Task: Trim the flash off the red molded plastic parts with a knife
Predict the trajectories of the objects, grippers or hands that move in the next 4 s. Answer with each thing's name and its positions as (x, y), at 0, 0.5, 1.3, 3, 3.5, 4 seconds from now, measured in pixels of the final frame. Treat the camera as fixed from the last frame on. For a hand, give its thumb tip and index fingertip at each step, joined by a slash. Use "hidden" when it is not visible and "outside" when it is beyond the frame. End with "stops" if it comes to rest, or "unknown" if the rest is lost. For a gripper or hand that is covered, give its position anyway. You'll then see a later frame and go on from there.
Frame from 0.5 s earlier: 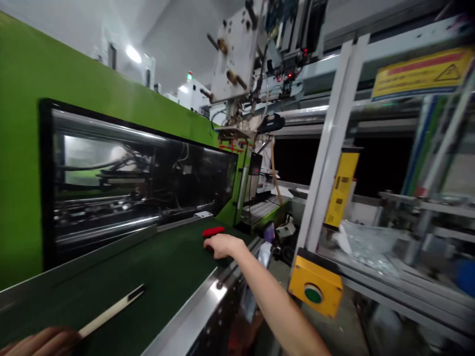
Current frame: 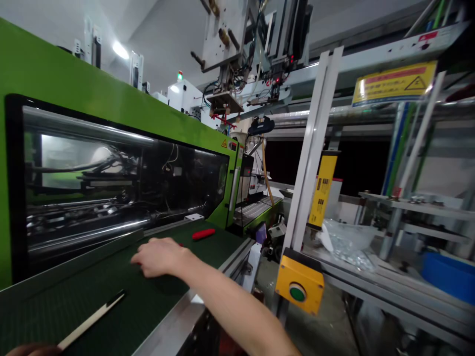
cream-handled trimming knife: hidden (96, 322) outside hidden hidden hidden
red molded plastic part: (203, 234) (180, 246) (87, 292) hidden hidden hidden
right hand: (142, 272)/(137, 265) (180, 244)/(181, 233) (76, 306)/(94, 279) unknown

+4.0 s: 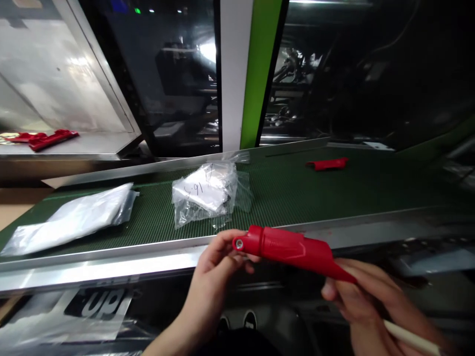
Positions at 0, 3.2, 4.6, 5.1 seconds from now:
red molded plastic part: (330, 164) (330, 164) hidden (280, 252)
red molded plastic part: (293, 252) hidden (94, 141) (94, 141)

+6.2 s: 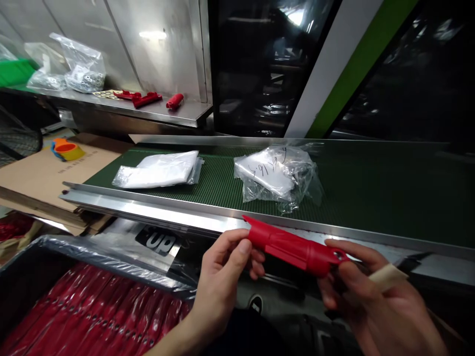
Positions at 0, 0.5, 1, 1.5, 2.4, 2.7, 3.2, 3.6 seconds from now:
cream-handled trimming knife: (391, 276) (337, 264) (292, 254) (296, 253) (296, 255) (301, 251) (307, 250) (307, 248)
red molded plastic part: (293, 248) (264, 272) (269, 292) (271, 294) (272, 292) (277, 294) stops
left hand: (249, 241)/(255, 237) (252, 245)/(256, 226) (260, 267)/(273, 260) (265, 269)/(279, 263) (269, 264)/(282, 258) (274, 267)/(287, 262) (277, 265)/(289, 262) (280, 262)/(289, 259)

